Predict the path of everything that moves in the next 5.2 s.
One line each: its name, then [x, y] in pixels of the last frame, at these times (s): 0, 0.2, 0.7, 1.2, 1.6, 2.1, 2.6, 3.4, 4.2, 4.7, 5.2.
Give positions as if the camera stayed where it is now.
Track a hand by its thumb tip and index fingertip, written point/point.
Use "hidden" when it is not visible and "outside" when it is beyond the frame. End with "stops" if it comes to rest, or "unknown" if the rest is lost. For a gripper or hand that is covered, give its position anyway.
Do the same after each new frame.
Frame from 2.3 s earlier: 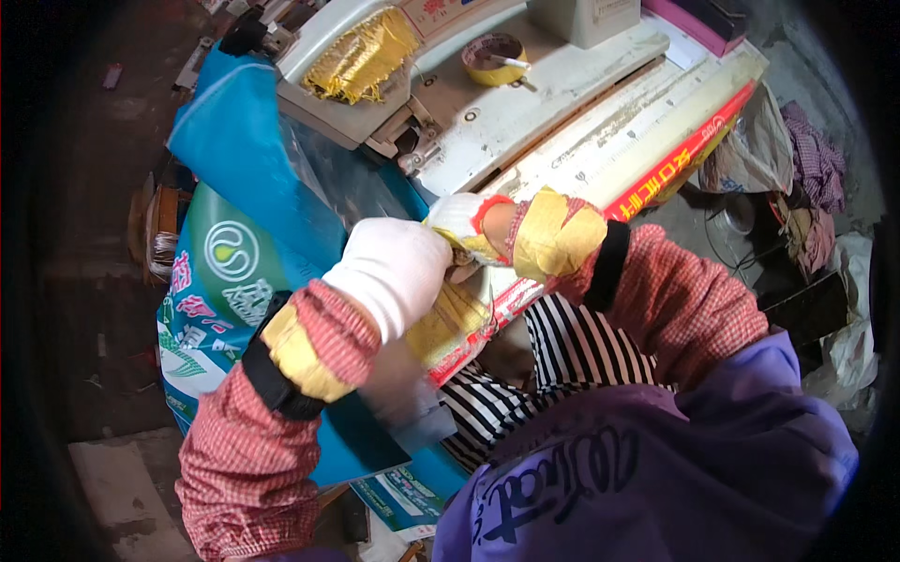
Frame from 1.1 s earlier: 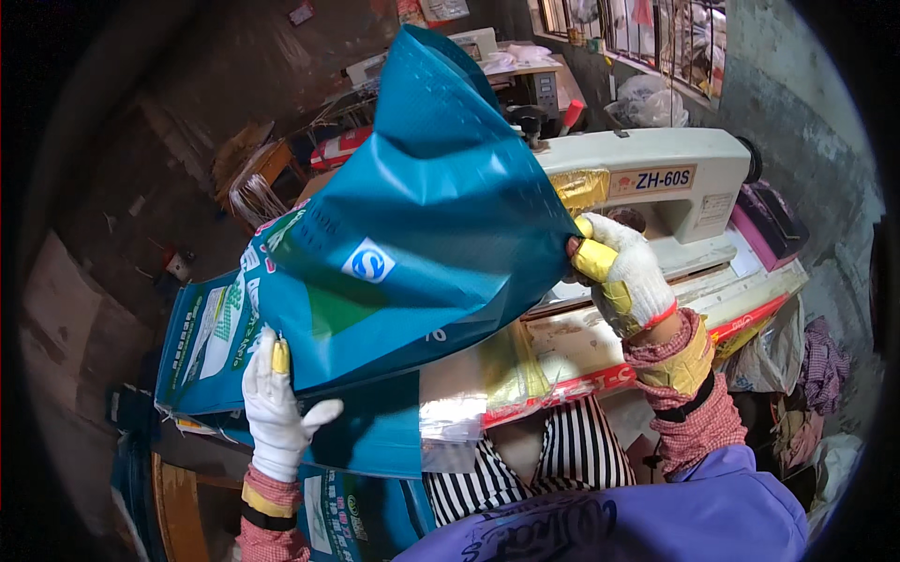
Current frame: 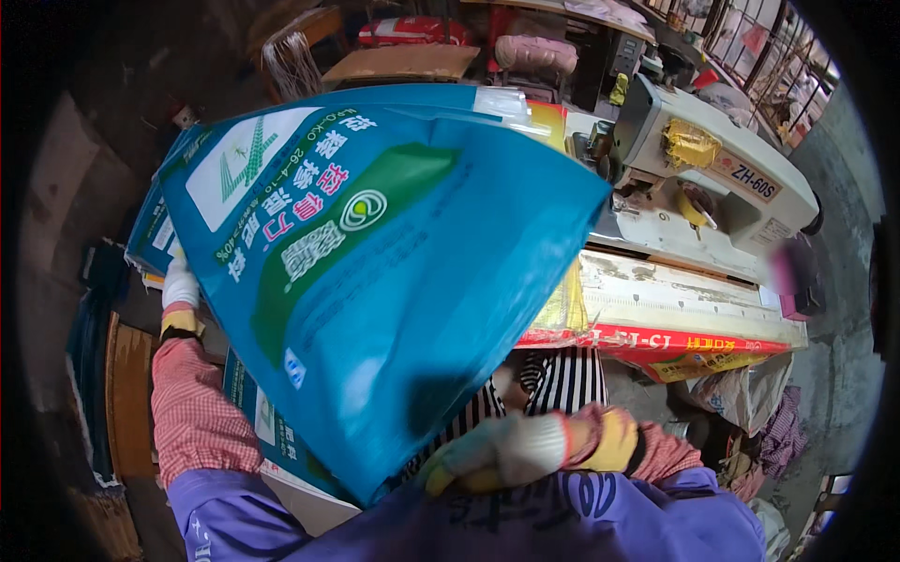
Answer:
teal fertilizer bag with clear liner: [359, 246] [367, 272] [294, 339] [334, 302] [324, 348] [251, 423] [209, 441] [193, 330] [224, 314] [197, 357] [292, 448]
left hand: [186, 257]/[184, 257] [214, 301]/[221, 306] [289, 378]/[306, 378] [254, 383]/[276, 379] [306, 440]/[310, 427] [279, 469]/[287, 462] [318, 485]/[317, 473] [329, 487]/[327, 476] [316, 471]/[321, 467] [299, 446]/[303, 454] [389, 525]/[390, 522]
right hand: [468, 480]/[444, 482] [611, 216]/[585, 201] [555, 166]/[537, 149] [523, 236]/[514, 212] [552, 240]/[562, 212] [489, 346]/[459, 330] [470, 303]/[436, 289] [362, 374]/[347, 364] [465, 449]/[412, 451] [448, 275]/[448, 239] [431, 381]/[438, 374]

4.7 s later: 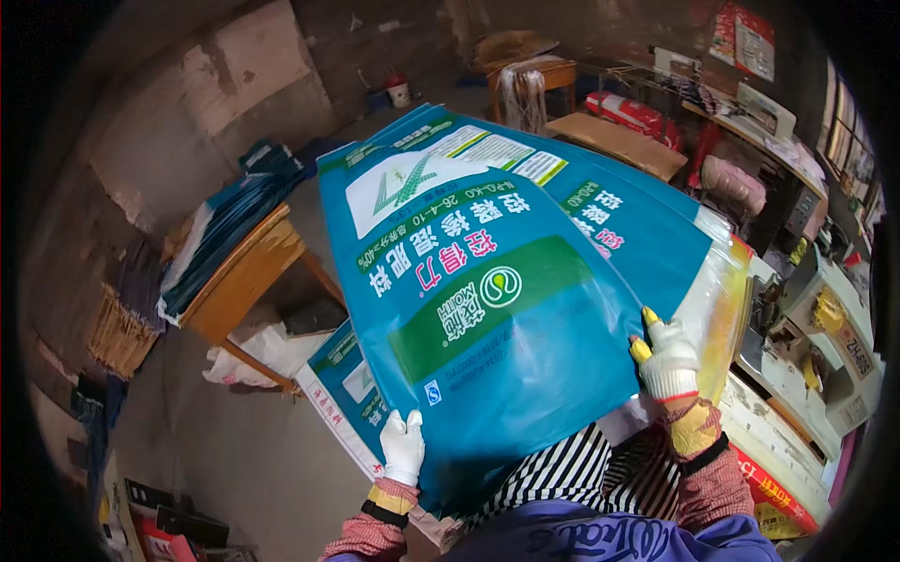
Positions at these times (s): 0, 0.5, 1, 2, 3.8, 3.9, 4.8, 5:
teal fertilizer bag with clear liner: [464, 281] [411, 413] [418, 394] [377, 381] stops
teal fertilizer bag with clear liner: [584, 204] [584, 204] [584, 204] [597, 251] [582, 248] [573, 244] [600, 265] [614, 265]
left hand: [418, 411]/[414, 419] [415, 522]/[416, 520] [411, 470]/[405, 476] [637, 368]/[636, 361] [616, 259]/[606, 246] [537, 228]/[532, 186] [514, 493]/[530, 488] [597, 467]/[598, 452]
right hand: [638, 340]/[649, 313] [550, 426]/[558, 423] [508, 375]/[512, 371] [610, 458]/[599, 444] [655, 264]/[649, 259] [673, 254]/[665, 262] [726, 243]/[712, 219] [735, 249]/[699, 242]

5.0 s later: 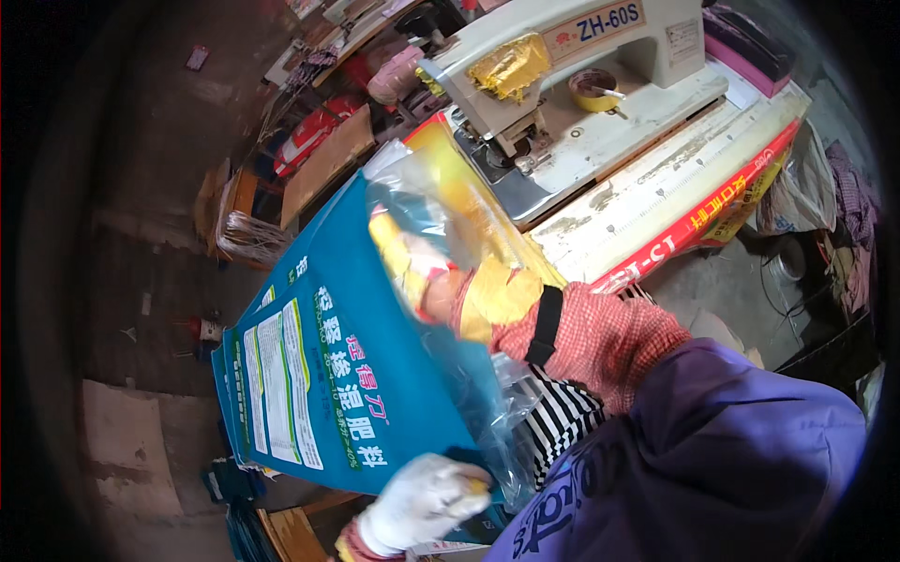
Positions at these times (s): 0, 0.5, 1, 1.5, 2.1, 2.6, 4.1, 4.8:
teal fertilizer bag with clear liner: [345, 365] [389, 398] [381, 386] [425, 344] [459, 340] [445, 347] [495, 348] [492, 336]
left hand: [488, 504]/[477, 494] [396, 179]/[390, 175] [315, 207]/[312, 201] [350, 87]/[347, 89] [357, 81]/[356, 83] [356, 81]/[352, 78] [466, 180]/[480, 170] [464, 191]/[465, 186]
right hand: [373, 209]/[364, 237] [343, 314]/[333, 295] [349, 335]/[365, 335] [493, 436]/[491, 431] [557, 269]/[551, 235] [516, 311]/[516, 296] [632, 337]/[633, 323] [628, 308]/[633, 311]

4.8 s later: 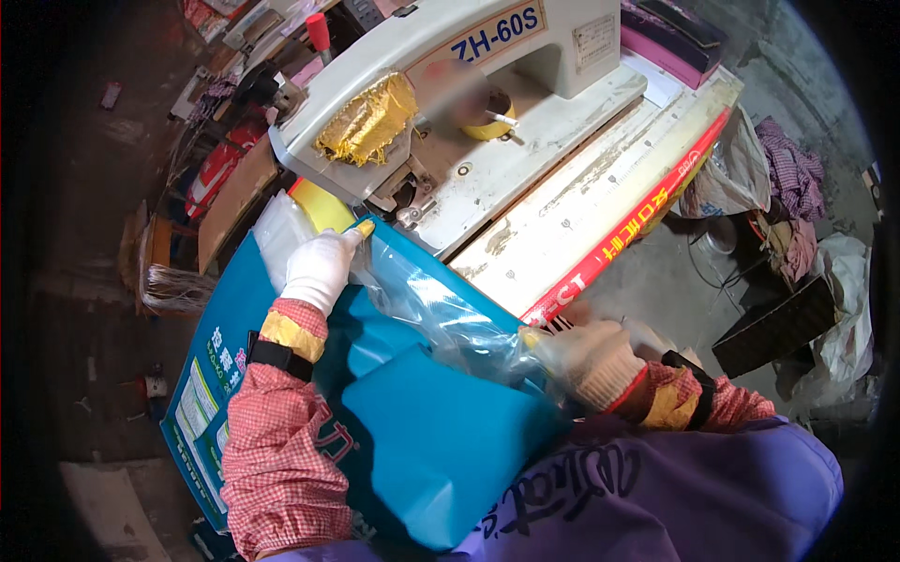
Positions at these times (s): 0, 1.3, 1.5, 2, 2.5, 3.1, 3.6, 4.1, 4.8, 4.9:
teal fertilizer bag with clear liner: [401, 407] [351, 375] [293, 326] [325, 341] [346, 353] [292, 314] [289, 294] [318, 352] [317, 376] [315, 377]
left hand: [349, 249]/[351, 242] [453, 340]/[442, 323] [426, 450]/[333, 404] [504, 497]/[486, 488] [510, 485]/[498, 479] [445, 429]/[417, 418] [496, 425]/[477, 428] [494, 496]/[465, 489] [489, 364]/[429, 353] [494, 379]/[423, 361]
right hand: [536, 362]/[545, 357] [367, 234]/[370, 234] [366, 257]/[365, 248] [408, 300]/[402, 287] [425, 307]/[436, 276] [393, 293]/[397, 282] [371, 262]/[375, 267] [350, 346]/[354, 334] [406, 288]/[407, 286] [409, 289]/[409, 285]

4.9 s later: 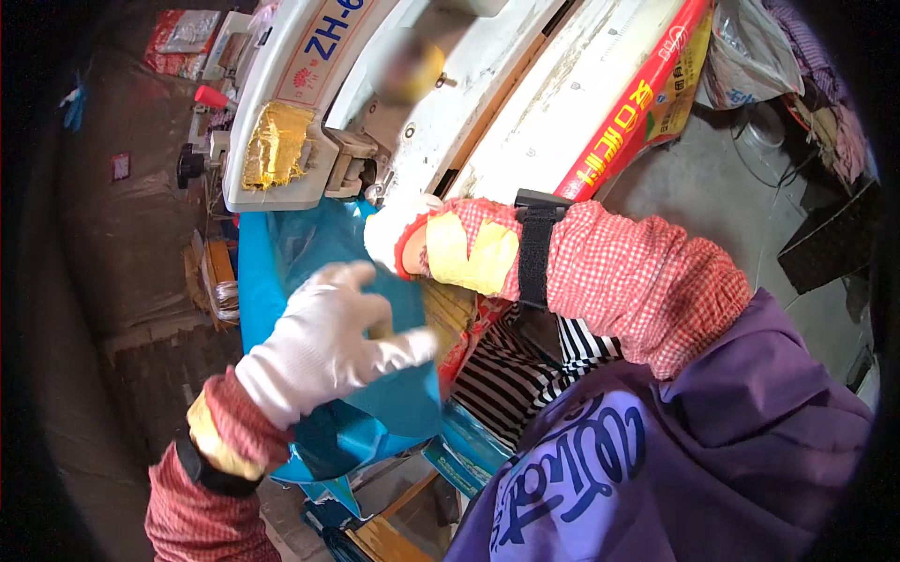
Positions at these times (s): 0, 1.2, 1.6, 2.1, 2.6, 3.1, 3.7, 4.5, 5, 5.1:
teal fertilizer bag with clear liner: [337, 351] [323, 360] [324, 365] [328, 365] [338, 363] [328, 313] [304, 330] [254, 297] [239, 383] [265, 372]
left hand: [431, 349]/[375, 337] [441, 425]/[406, 379] [455, 467]/[423, 463] [465, 481]/[451, 474] [517, 477]/[503, 467] [545, 408]/[532, 402] [461, 435]/[449, 435] [345, 325]/[339, 329] [295, 442]/[254, 437] [335, 430]/[289, 419]
right hand: [407, 253]/[408, 249] [410, 282]/[385, 277] [426, 334]/[426, 325] [439, 365]/[436, 358] [402, 281]/[411, 239] [394, 217]/[399, 213] [410, 241]/[424, 233] [375, 273]/[356, 245] [297, 326]/[299, 305] [336, 282]/[335, 259]

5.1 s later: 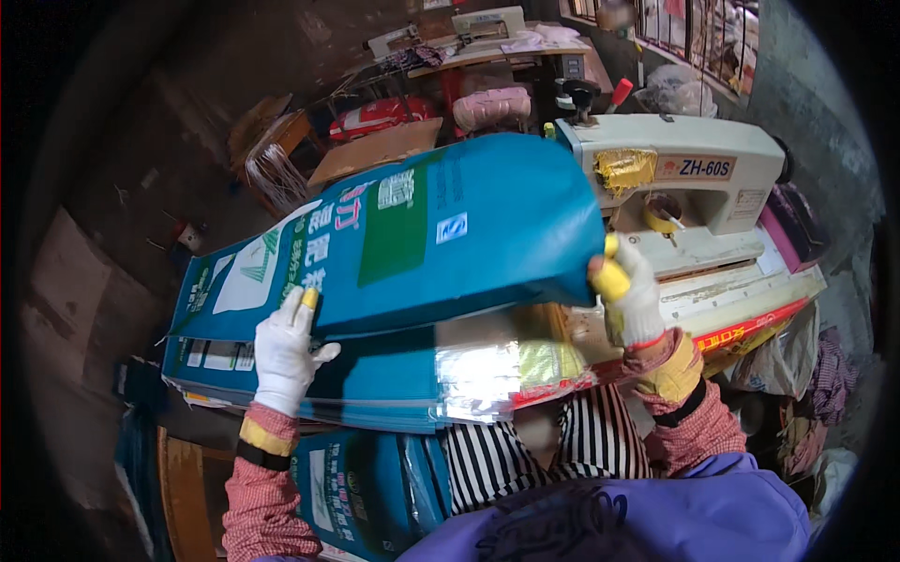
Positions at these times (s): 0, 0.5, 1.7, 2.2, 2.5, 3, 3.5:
teal fertilizer bag with clear liner: [387, 239] [377, 255] [349, 359] [310, 396] [312, 389] [319, 395] [317, 406]
left hand: [331, 352]/[311, 296] [314, 346]/[315, 331] [365, 518]/[359, 497] [396, 549]/[397, 531] [397, 535]/[398, 524] [350, 554]/[352, 540] [297, 492]/[301, 488]
right hand: [582, 264]/[585, 251] [551, 312]/[547, 304] [507, 317]/[487, 308] [474, 358]/[450, 360] [490, 514]/[470, 518] [481, 524]/[465, 534] [467, 332]/[449, 312]

